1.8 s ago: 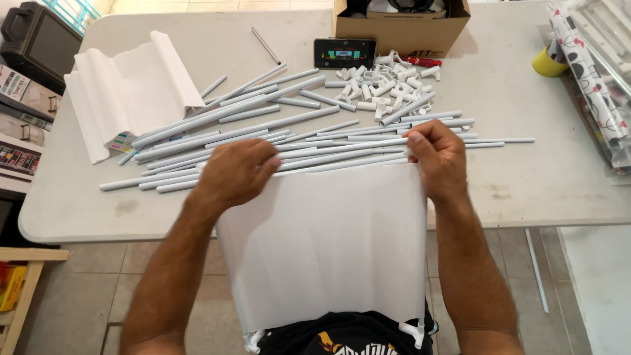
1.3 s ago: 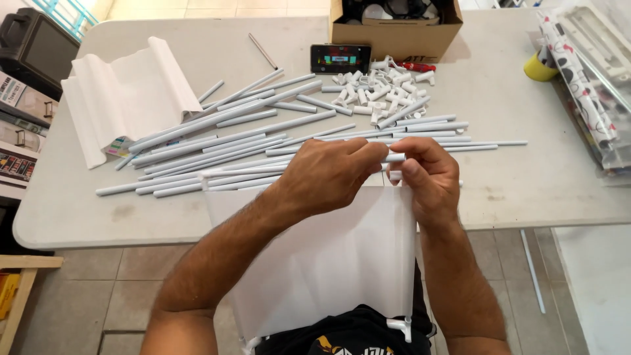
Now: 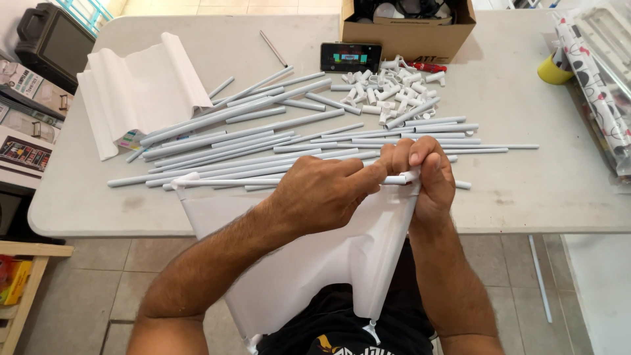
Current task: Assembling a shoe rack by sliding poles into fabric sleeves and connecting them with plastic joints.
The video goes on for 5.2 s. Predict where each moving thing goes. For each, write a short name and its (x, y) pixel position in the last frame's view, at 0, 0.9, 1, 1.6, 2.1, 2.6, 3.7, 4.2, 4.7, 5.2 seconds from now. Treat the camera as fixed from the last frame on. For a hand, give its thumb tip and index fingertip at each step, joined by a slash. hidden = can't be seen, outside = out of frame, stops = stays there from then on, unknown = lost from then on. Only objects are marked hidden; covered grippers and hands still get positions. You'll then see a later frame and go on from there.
white fabric shelf panel with pole frame: (301, 251) (275, 265) (275, 264) (269, 267) (255, 150) (268, 141) (346, 231) (345, 233) (347, 288) (363, 317)
thin white pole: (454, 151) (454, 151) (454, 151) (454, 151) (454, 151) (454, 151) (454, 151) (454, 151) (454, 151) (417, 123)
left hand: (367, 185)/(386, 169) (349, 192)/(360, 190) (348, 192)/(358, 193) (349, 192)/(356, 188) (244, 43)/(254, 47) (120, 123)/(134, 124) (225, 233)/(232, 234) (269, 222)/(260, 224) (244, 280)/(250, 298) (223, 286)/(234, 312)
right hand: (432, 158)/(411, 164) (408, 170)/(390, 180) (403, 170)/(386, 178) (424, 175)/(374, 163) (443, 159)/(416, 177) (374, 232)/(353, 203) (424, 226)/(429, 221) (421, 228)/(425, 226) (436, 176)/(434, 172) (472, 156)/(467, 154)

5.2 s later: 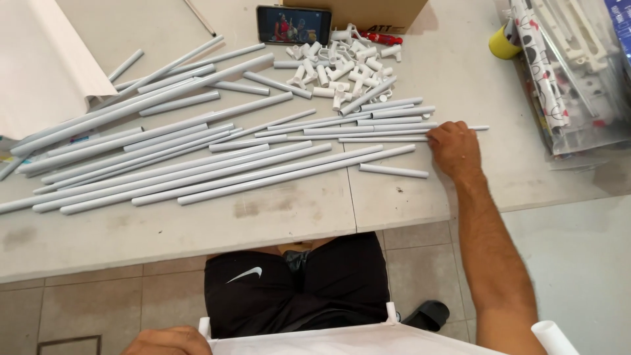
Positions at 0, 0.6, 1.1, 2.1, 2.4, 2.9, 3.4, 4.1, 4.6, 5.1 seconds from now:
white fabric shelf panel with pole frame: (340, 342) (313, 254) (316, 245) (309, 273) (301, 286) (309, 285) (310, 282) (301, 285) (297, 291) (305, 281)
thin white pole: (399, 139) (475, 122) (392, 142) (139, 155) (112, 174) (95, 188) (141, 135) (350, 167) (340, 188) (360, 133)
left hand: (173, 340)/outside (208, 275)/(214, 272) (221, 250)/(228, 238) (230, 265)/(236, 255) (217, 221)/(225, 211) (216, 209)/(230, 223) (203, 205)/(225, 209) (187, 210)/(180, 185) (194, 202)/(185, 187) (195, 195)/(189, 189)
right hand: (434, 140)/(430, 137) (520, 152)/(515, 148) (401, 189)/(401, 192) (228, 161)/(240, 156) (204, 173)/(232, 170) (222, 188)/(211, 180) (231, 173)/(223, 143) (370, 172)/(363, 163) (358, 193)/(353, 185) (376, 155)/(395, 140)

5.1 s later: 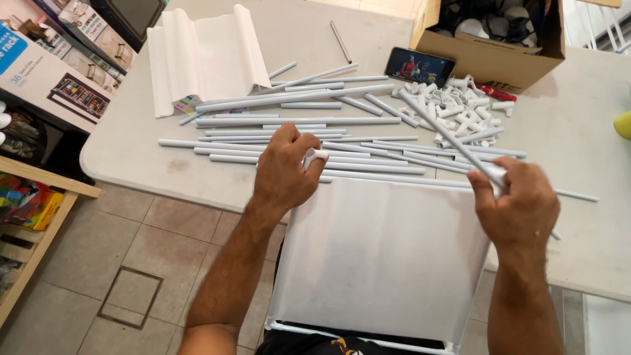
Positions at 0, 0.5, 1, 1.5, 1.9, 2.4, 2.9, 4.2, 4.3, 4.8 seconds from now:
thin white pole: (463, 150) (472, 166) (459, 206) (436, 208) (437, 213) (446, 213) (453, 205) (455, 202) (463, 197) (464, 199)
left hand: (320, 157)/(318, 151) (328, 157)/(322, 157) (330, 166)/(316, 162) (332, 171)/(314, 163) (332, 170)/(315, 163) (333, 169)/(317, 168) (336, 170)/(319, 172) (336, 167)/(321, 171) (340, 173)/(325, 174) (336, 180)/(329, 176)
right hand: (473, 172)/(496, 163) (478, 185)/(502, 158) (455, 204)/(463, 189) (447, 216)/(447, 210) (447, 218)/(448, 213) (455, 220)/(455, 214) (461, 207)/(465, 212) (447, 197)/(467, 216) (445, 195)/(455, 201) (430, 192)/(448, 206)

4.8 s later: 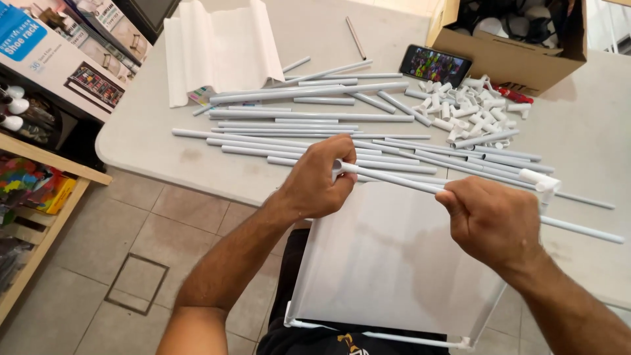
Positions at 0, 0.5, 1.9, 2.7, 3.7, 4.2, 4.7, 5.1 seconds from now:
white fabric shelf panel with pole frame: (399, 258) (401, 255) (404, 263) (423, 264) (400, 258) (395, 257) (388, 260) (380, 265)
thin white pole: (478, 200) (460, 194) (435, 169) (442, 175) (418, 169) (405, 167) (399, 171) (391, 172)
left hand: (350, 175)/(343, 171) (332, 170)/(312, 172) (489, 205)/(509, 179) (496, 200)/(497, 200) (477, 191)/(477, 191) (466, 185)/(468, 184) (462, 187)/(464, 187) (467, 193)/(468, 193)
right hand: (444, 191)/(461, 206) outside (547, 189)/(503, 193) (595, 195)/(547, 207) (578, 182)/(531, 196) (570, 179)/(524, 192) (560, 185)/(530, 196) (556, 187)/(528, 205)

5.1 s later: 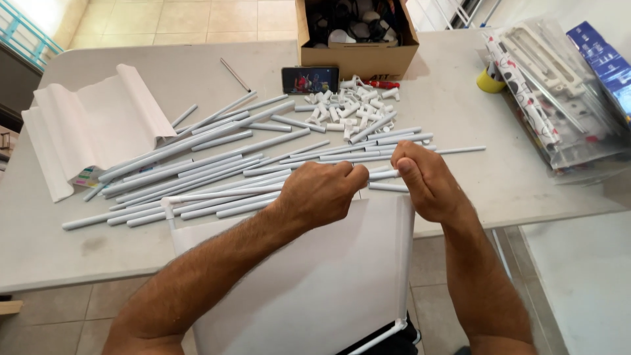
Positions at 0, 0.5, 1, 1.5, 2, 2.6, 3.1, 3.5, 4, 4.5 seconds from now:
white fabric shelf panel with pole frame: (301, 276) (307, 269) (308, 271) (300, 267) (307, 284) (306, 279) (317, 263) (322, 256) (329, 179) (291, 234)
thin white pole: (281, 188) (307, 178) (302, 190) (295, 193) (311, 199) (308, 194) (315, 180) (319, 168) (373, 48) (427, 246)
left hand: (351, 183)/(352, 183) (182, 178)/(191, 168) (174, 181)/(198, 187) (161, 200)/(168, 201) (169, 208)/(177, 207) (178, 196)/(188, 204) (201, 243)/(192, 217) (223, 302)/(232, 301) (169, 218)/(172, 228) (275, 158)/(230, 149)
right hand: (403, 155)/(397, 175) (433, 157)/(416, 180) (426, 171)/(422, 189) (421, 155)/(432, 186) (414, 171)/(420, 186) (412, 160)/(427, 193) (451, 179)/(423, 151) (412, 268)/(406, 272) (447, 209)/(422, 228) (478, 202)/(526, 142)

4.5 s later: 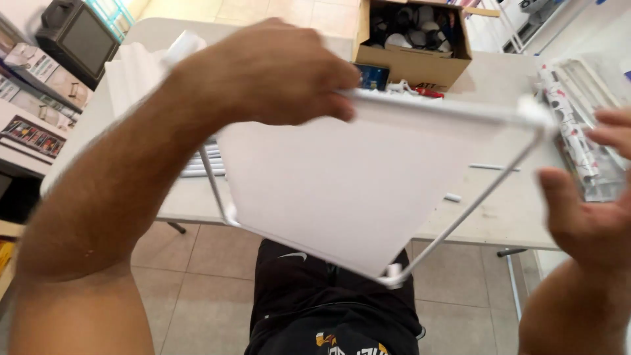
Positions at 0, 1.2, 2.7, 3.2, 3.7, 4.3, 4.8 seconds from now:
white fabric shelf panel with pole frame: (350, 182) (344, 241) (347, 245) (352, 247) (351, 225) (348, 232) (351, 234)
thin white pole: (471, 207) (349, 157) (352, 161) (362, 161) (361, 136) (363, 147) hidden
left hand: (351, 114)/(314, 101) (241, 273)/(245, 288) (242, 279)/(246, 300) (244, 274)/(245, 296) (247, 257)/(249, 278) (242, 282)/(246, 305) (244, 280)/(247, 304)
right hand: (528, 170)/(581, 124) (436, 271)/(429, 299) (439, 286)/(429, 313) (436, 293)/(427, 319) (440, 290)/(428, 313) (429, 317)/(430, 338) (423, 325)/(422, 342)

